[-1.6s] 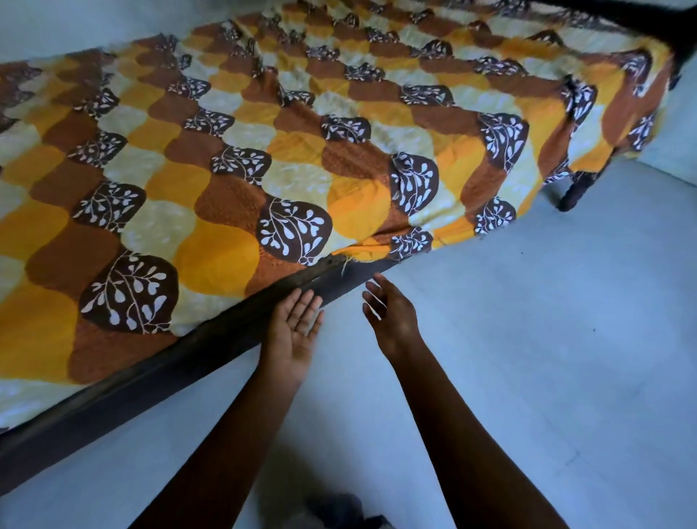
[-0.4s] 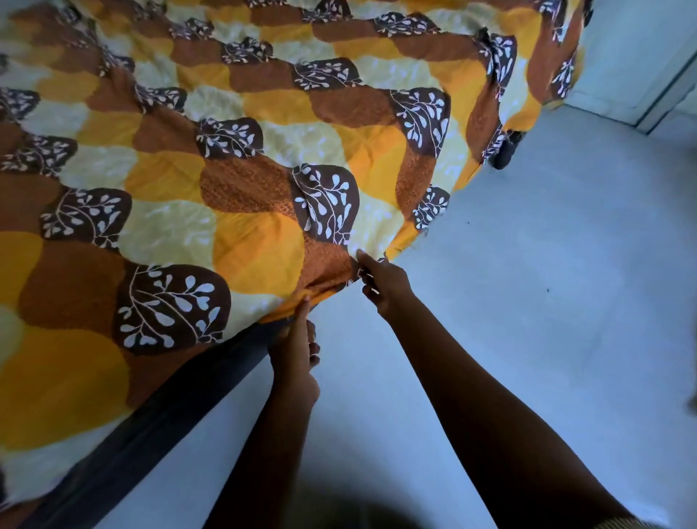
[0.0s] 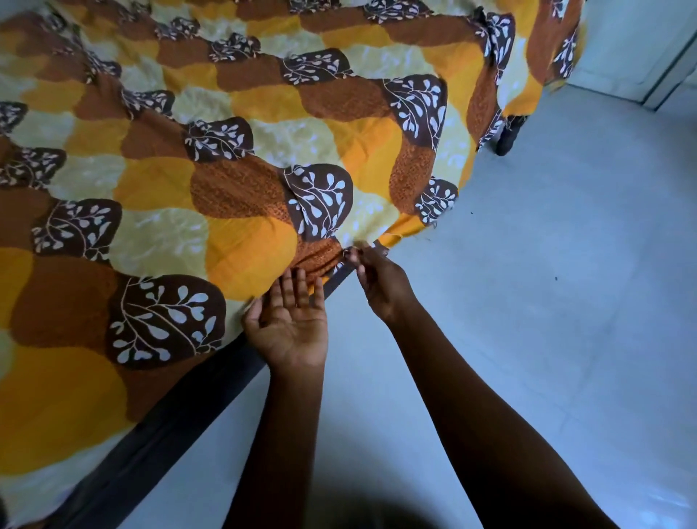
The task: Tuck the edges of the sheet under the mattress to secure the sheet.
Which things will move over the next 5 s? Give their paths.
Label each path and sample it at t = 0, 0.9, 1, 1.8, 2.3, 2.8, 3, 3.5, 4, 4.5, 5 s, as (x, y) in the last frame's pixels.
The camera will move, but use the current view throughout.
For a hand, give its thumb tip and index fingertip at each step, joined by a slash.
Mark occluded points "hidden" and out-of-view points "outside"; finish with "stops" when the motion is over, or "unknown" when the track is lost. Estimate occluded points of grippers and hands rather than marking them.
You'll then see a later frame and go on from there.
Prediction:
orange and brown patterned bed sheet: (234, 153) (229, 154) (225, 156) (71, 155) stops
left hand: (264, 290)/(283, 266) (240, 334)/(253, 292) (237, 332)/(250, 292) (137, 299)/(158, 251) (152, 304)/(156, 264) (161, 310)/(152, 261) (163, 317)/(155, 267) (186, 218)/(196, 231) outside outside outside
right hand: (360, 248)/(356, 250) (344, 254)/(311, 257) (333, 247)/(300, 250) (199, 241)/(190, 221) (170, 261)/(166, 234) (171, 265)/(165, 238) (174, 270)/(180, 251) (304, 134)/(292, 133) outside outside outside

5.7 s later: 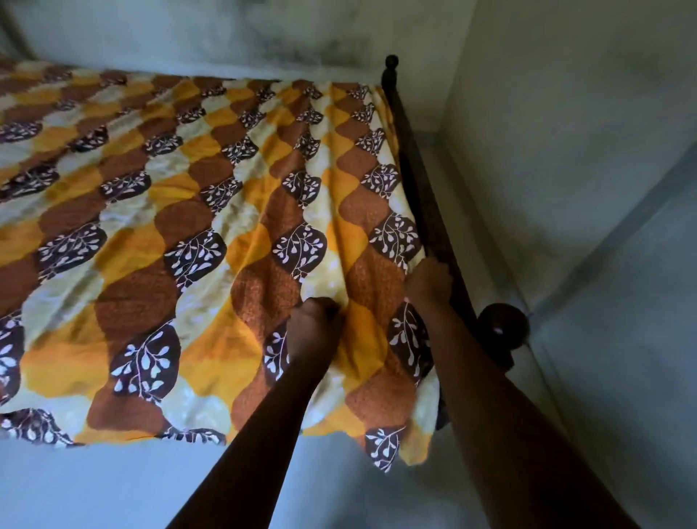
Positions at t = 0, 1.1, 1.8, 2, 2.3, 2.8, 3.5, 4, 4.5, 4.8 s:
orange and brown patterned bed sheet: (218, 229) (260, 340) (269, 370) (271, 377) (274, 372) (275, 378) (259, 378) (255, 360) stops
left hand: (340, 309)/(337, 307) (355, 444)/(361, 436) (403, 461)/(399, 480) (404, 463)/(396, 479) (400, 459)/(399, 435) (414, 465)/(409, 462) (344, 439)/(360, 447) (329, 406)/(360, 393) (322, 405)/(365, 388) (322, 403)/(356, 388)
right hand: (416, 266)/(424, 265) (412, 430)/(428, 409) (416, 438)/(410, 427) (412, 426)/(418, 448) (418, 434)/(402, 422) (409, 442)/(423, 415) (406, 406)/(412, 397) (410, 397)/(405, 392) (422, 388)/(399, 375) (434, 410)/(418, 391)

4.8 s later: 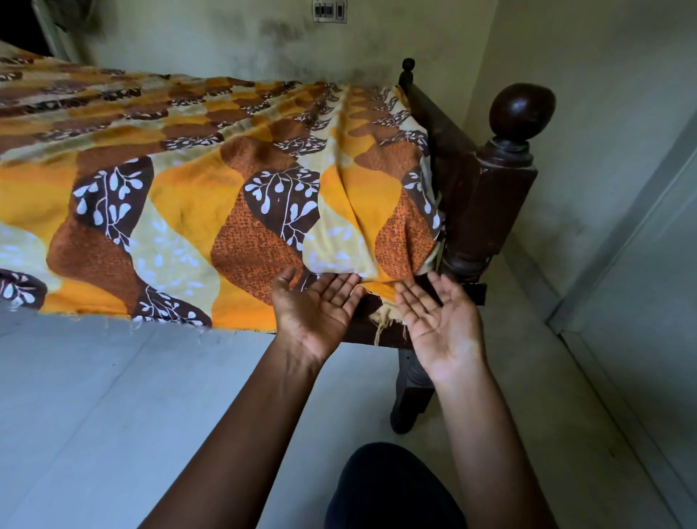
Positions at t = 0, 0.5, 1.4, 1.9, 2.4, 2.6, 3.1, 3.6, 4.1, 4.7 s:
orange and brown patterned bed sheet: (234, 191) (239, 191) (219, 175) (210, 156) (179, 152) (146, 142) (106, 146) (87, 157) (88, 154) (77, 147)
left hand: (303, 263)/(347, 268) (291, 254)/(343, 267) (238, 285)/(259, 271) (242, 240)/(289, 223) (160, 288)/(168, 269) (94, 279)/(112, 264) (68, 276)/(84, 278) (104, 290)/(120, 293) (109, 289)/(101, 302) (69, 264)/(121, 263)
right hand: (441, 282)/(421, 273) (423, 294)/(395, 287) (344, 276)/(329, 268) (363, 242)/(335, 243) (284, 287)/(272, 273) (237, 274)/(225, 262) (175, 290)/(176, 272) (123, 287)/(124, 284) (162, 305)/(170, 301) (207, 255)/(193, 248)

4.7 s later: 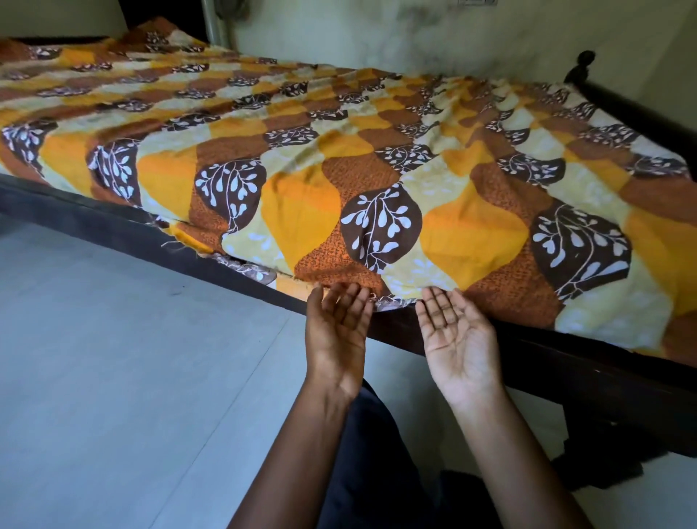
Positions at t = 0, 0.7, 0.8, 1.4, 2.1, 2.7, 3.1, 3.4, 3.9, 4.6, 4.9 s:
orange and brown patterned bed sheet: (348, 169) (354, 170) (343, 171) (314, 161) (316, 161) (327, 163) (322, 163) stops
left hand: (325, 283)/(353, 283) (328, 281)/(342, 269) (279, 289)/(290, 271) (173, 236)/(223, 225) (243, 262)/(267, 257) (273, 248)/(300, 243) (145, 225)/(170, 216) (120, 214)/(185, 210) (187, 235)/(205, 229) (445, 221)/(439, 198) (446, 234)/(437, 209)
right hand: (449, 292)/(439, 284) (427, 302)/(417, 286) (391, 309)/(385, 289) (331, 260)/(325, 248) (343, 257)/(332, 250) (364, 282)/(358, 266) (268, 247)/(266, 241) (270, 236)/(262, 225) (276, 240)/(263, 235) (453, 245)/(461, 195) (452, 259)/(464, 213)

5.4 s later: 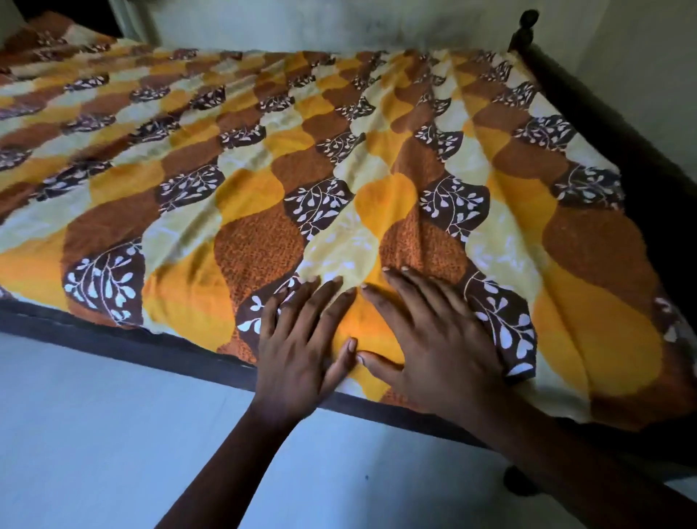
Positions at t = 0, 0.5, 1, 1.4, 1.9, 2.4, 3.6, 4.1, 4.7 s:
orange and brown patterned bed sheet: (327, 185) (327, 185) (327, 185) (327, 185) (327, 185) (365, 153) (376, 158) (380, 185) (379, 137)
left hand: (355, 330)/(348, 287) (319, 411)/(314, 369) outside/(694, 277) outside (626, 188)/(585, 196) (611, 209)/(564, 211) (676, 238)/(657, 251) (635, 251)/(611, 272) (650, 141)/(635, 155)
right hand: (363, 348)/(370, 284) (462, 373)/(429, 303) outside outside (636, 104)/(599, 121) (558, 168)/(535, 177) (610, 188)/(601, 198) (603, 201)/(587, 218) (594, 104)/(584, 118)

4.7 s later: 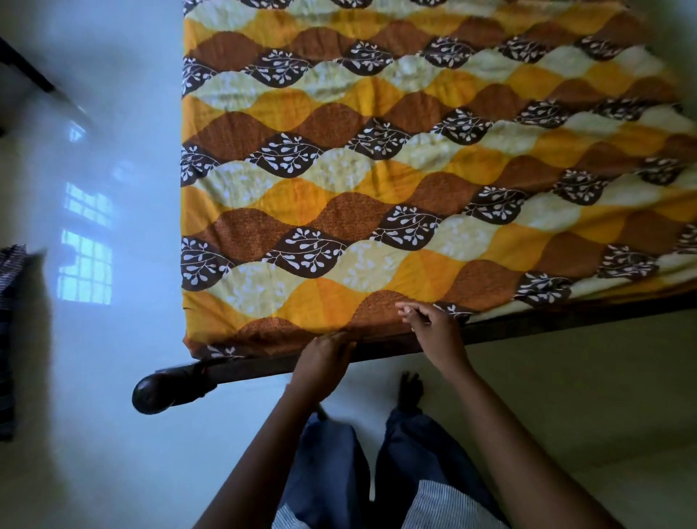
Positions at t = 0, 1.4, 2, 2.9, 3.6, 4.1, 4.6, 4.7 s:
orange and brown patterned bed sheet: (414, 164) (480, 178) (497, 169) (615, 171) (653, 172) (693, 158) outside outside
left hand: (357, 339)/(362, 339) (517, 302)/(508, 308) (549, 303)/(540, 304) (696, 288)/(691, 267) outside/(673, 279) outside/(693, 289) outside outside
right hand: (412, 306)/(400, 303) (573, 301)/(561, 301) (612, 286)/(597, 284) outside outside outside outside outside

